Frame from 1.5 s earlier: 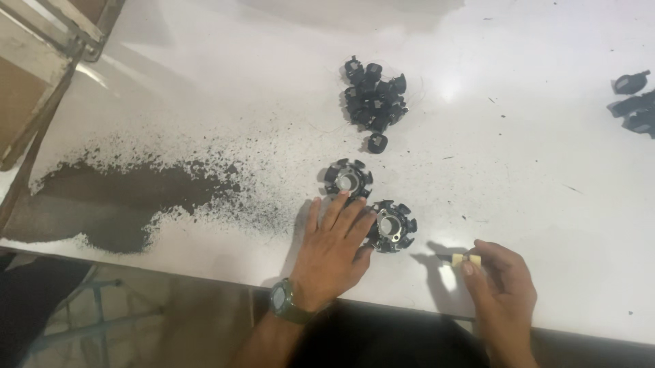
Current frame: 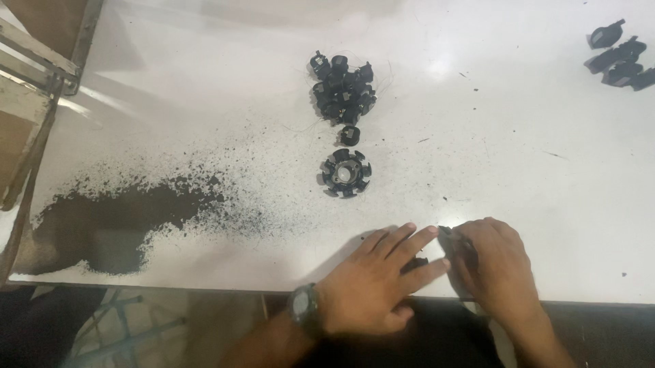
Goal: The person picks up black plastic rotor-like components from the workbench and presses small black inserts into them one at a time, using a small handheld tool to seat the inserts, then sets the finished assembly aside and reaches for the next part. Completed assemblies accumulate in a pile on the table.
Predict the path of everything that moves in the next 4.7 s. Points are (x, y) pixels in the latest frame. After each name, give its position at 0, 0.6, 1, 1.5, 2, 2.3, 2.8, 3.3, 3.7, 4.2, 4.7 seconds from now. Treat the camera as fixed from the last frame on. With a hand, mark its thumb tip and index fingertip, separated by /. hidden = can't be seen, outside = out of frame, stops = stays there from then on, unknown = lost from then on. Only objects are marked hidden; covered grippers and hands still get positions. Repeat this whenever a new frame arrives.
small cream-colored hand tool: (453, 248) (457, 266) (436, 283) (433, 280) (439, 281) (436, 283) (445, 273) (437, 272) (433, 288) (435, 287) (431, 291)
left hand: (406, 314)/(443, 262) (424, 288)/(431, 263) (408, 272)/(405, 260) (410, 277)/(408, 265) (406, 266)/(402, 264) (405, 268)/(401, 264) (400, 268)/(396, 241) (402, 278)/(406, 265) (400, 262)/(398, 253) (400, 262)/(395, 257) (395, 271)/(395, 261)
right hand: (454, 254)/(460, 236) (451, 270)/(466, 253) (425, 279)/(431, 266) (425, 276)/(430, 261) (430, 279)/(433, 266) (425, 279)/(428, 264) (436, 269)/(440, 257) (426, 268)/(428, 254) (420, 281)/(425, 269) (420, 278)/(424, 266) (417, 283)/(421, 273)

